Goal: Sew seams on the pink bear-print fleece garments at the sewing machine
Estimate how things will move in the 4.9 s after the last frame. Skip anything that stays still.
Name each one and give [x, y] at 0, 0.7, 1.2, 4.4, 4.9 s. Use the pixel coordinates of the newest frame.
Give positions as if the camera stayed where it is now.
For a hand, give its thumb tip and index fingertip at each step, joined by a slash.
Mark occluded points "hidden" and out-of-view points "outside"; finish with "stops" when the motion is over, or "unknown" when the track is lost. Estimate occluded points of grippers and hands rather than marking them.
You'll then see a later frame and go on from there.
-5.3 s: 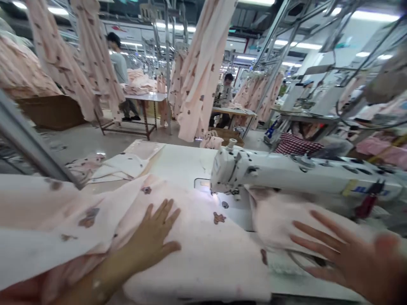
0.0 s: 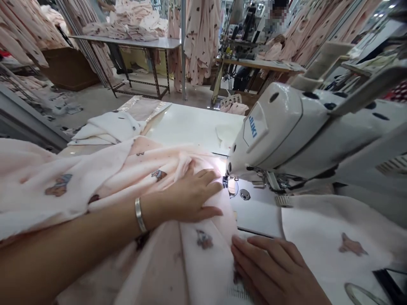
pink bear-print fleece garment: [143, 195] [138, 175] [81, 221] [104, 217] [110, 212]
left hand: [222, 212]/[221, 193] [218, 167]/[219, 157] [128, 233]/[134, 206] [213, 184]/[217, 185] [225, 219]/[226, 195]
right hand: [247, 270]/[231, 253] [234, 208]/[225, 200] unknown

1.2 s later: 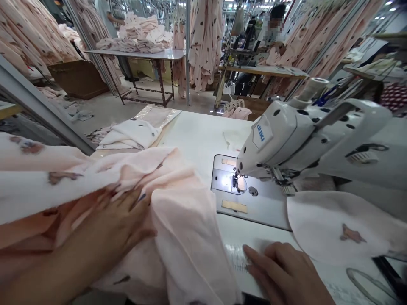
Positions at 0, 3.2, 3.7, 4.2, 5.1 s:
pink bear-print fleece garment: [124, 208] [135, 208] [143, 203] [157, 192] [150, 198]
left hand: [160, 219]/[161, 198] [225, 181]/[229, 182] [239, 211]/[238, 191] [242, 199]/[232, 194] [252, 274]/[246, 229]

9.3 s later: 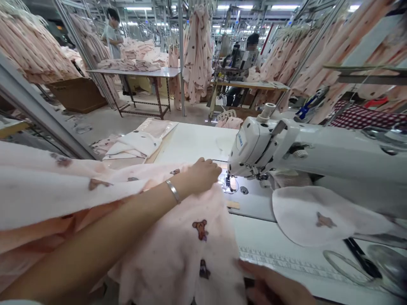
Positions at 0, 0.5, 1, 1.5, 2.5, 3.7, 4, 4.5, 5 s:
pink bear-print fleece garment: [137, 216] [145, 227] [149, 213] [140, 215] [155, 202] [164, 193] [158, 190] [149, 187] [146, 189]
left hand: [217, 178]/[216, 180] [198, 156]/[182, 159] [216, 187]/[218, 190] [228, 221]/[228, 206] [233, 206]/[232, 192] [224, 175]/[223, 178] [223, 171]/[227, 162] [211, 201]/[218, 189] [205, 200]/[211, 201]

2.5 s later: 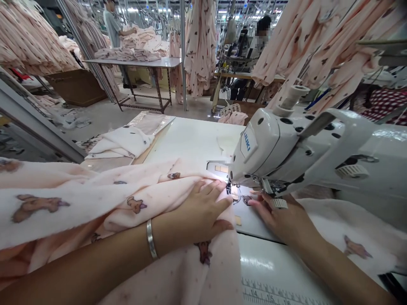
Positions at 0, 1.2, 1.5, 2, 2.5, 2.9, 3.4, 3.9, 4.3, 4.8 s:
pink bear-print fleece garment: [134, 216] [145, 205] [140, 199] [126, 198] [122, 200] [127, 200] [124, 202] [122, 201] stops
left hand: [232, 224]/[231, 204] [222, 182]/[220, 185] [221, 177]/[226, 165] [203, 218]/[213, 203] [196, 216]/[203, 217] [213, 222]/[211, 217] [199, 217]/[210, 216] [213, 235]/[211, 239] [212, 217]/[215, 211] [214, 215]/[211, 221]
right hand: [255, 203]/[251, 199] [233, 241]/[221, 228] [231, 240]/[222, 224] [229, 228]/[211, 217] [225, 239]/[209, 225] [233, 208]/[240, 215] [237, 226]/[226, 219] [225, 253]/[221, 246] [240, 215]/[235, 208] [231, 223]/[223, 222]

